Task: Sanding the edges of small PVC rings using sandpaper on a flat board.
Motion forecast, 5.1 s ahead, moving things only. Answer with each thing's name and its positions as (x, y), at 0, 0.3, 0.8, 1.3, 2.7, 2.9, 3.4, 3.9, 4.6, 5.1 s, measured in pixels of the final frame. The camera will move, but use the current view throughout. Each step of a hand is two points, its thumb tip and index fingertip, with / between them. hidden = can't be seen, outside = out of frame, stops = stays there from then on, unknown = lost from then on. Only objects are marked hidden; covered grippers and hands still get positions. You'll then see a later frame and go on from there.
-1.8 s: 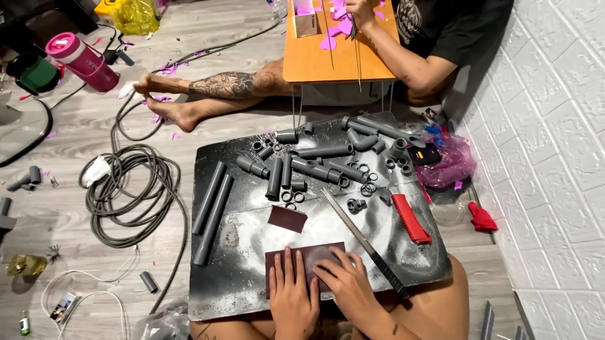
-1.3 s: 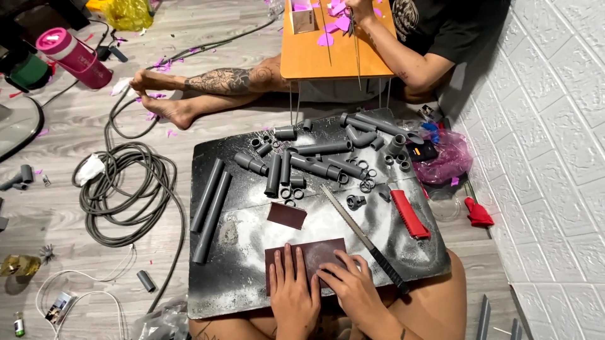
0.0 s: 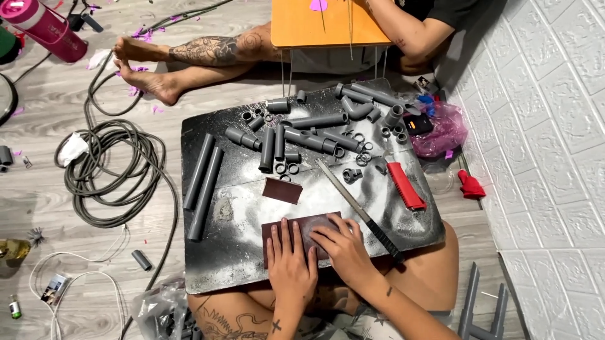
small gray PVC ring: hidden (317, 228) (320, 232) (321, 228) (334, 232) (318, 225) (326, 230) (325, 231) (323, 240) (326, 238)
right hand: (327, 245)/(313, 234) (328, 239)/(313, 230) (321, 241)/(317, 230) (323, 235)/(316, 231) (337, 235)/(326, 231) (323, 229)/(311, 226) (332, 235)/(321, 229) (331, 241)/(322, 232) (323, 247)/(323, 238) (328, 245)/(322, 240)

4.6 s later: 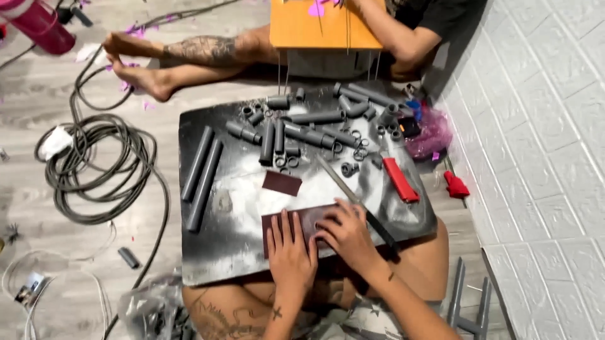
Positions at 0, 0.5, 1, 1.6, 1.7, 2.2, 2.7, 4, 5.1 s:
small gray PVC ring: (320, 227) (323, 226) (321, 225) (318, 225) (318, 225) (317, 218) (317, 212) (322, 225) (324, 212)
right hand: (320, 234)/(320, 224) (324, 232)/(319, 227) (331, 235)/(320, 226) (327, 225)/(320, 223) (321, 227)/(315, 224) (321, 222)/(317, 216) (317, 219)/(313, 209) (325, 224)/(317, 220) (328, 218)/(316, 212)

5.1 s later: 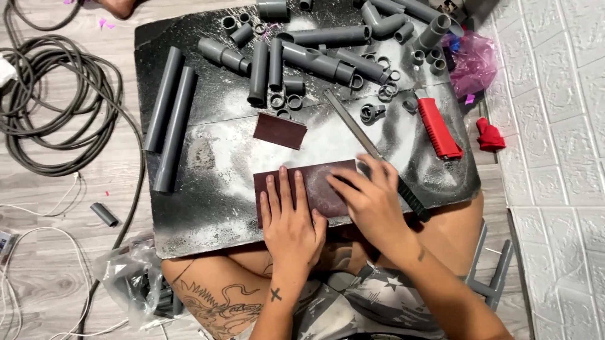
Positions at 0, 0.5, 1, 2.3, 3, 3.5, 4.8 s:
small gray PVC ring: (335, 180) (323, 183) (319, 188) (331, 188) (330, 193) (332, 188) (327, 198)
right hand: (339, 188)/(324, 181) (329, 191)/(318, 184) (325, 197)/(316, 188) (330, 192)/(326, 187) (327, 198)/(325, 184) (329, 191)/(324, 183) (328, 198)/(323, 195)

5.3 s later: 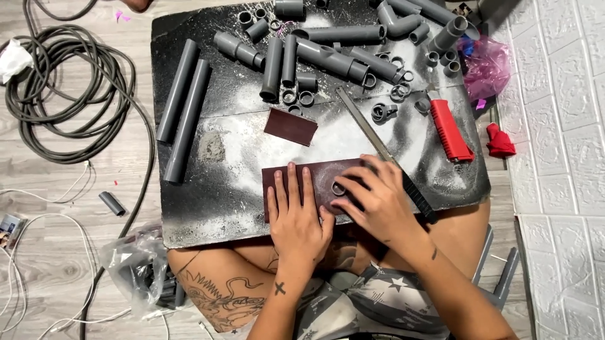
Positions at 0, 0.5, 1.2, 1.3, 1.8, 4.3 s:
small gray PVC ring: (338, 188) (341, 188) (338, 200) (335, 204) (338, 212) (302, 219)
left hand: (322, 208)/(307, 167) (322, 209)/(307, 168) (324, 207)/(321, 188) (329, 208)/(327, 194) (332, 221)/(336, 208) (249, 234)/(257, 237)
right hand: (334, 199)/(336, 179) (339, 196)/(338, 181) (345, 215)/(342, 197) (343, 219)/(341, 200) (347, 224)/(345, 204) (450, 97)/(450, 67)

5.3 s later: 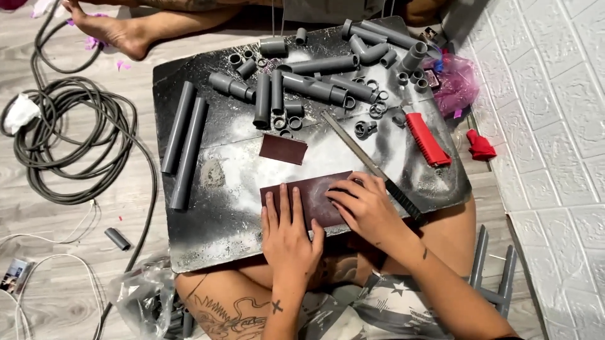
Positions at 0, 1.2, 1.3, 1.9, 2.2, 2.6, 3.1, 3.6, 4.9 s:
small gray PVC ring: (333, 194) (327, 201) (330, 198) (333, 200) (332, 200) (325, 203) (324, 203) (327, 206) (329, 198)
right hand: (339, 205)/(328, 193) (331, 206)/(322, 188) (330, 202)/(322, 185) (334, 202)/(324, 183) (332, 204)/(323, 185) (328, 204)/(318, 187) (327, 205)/(317, 189) (330, 206)/(319, 190) (328, 199)/(321, 183)

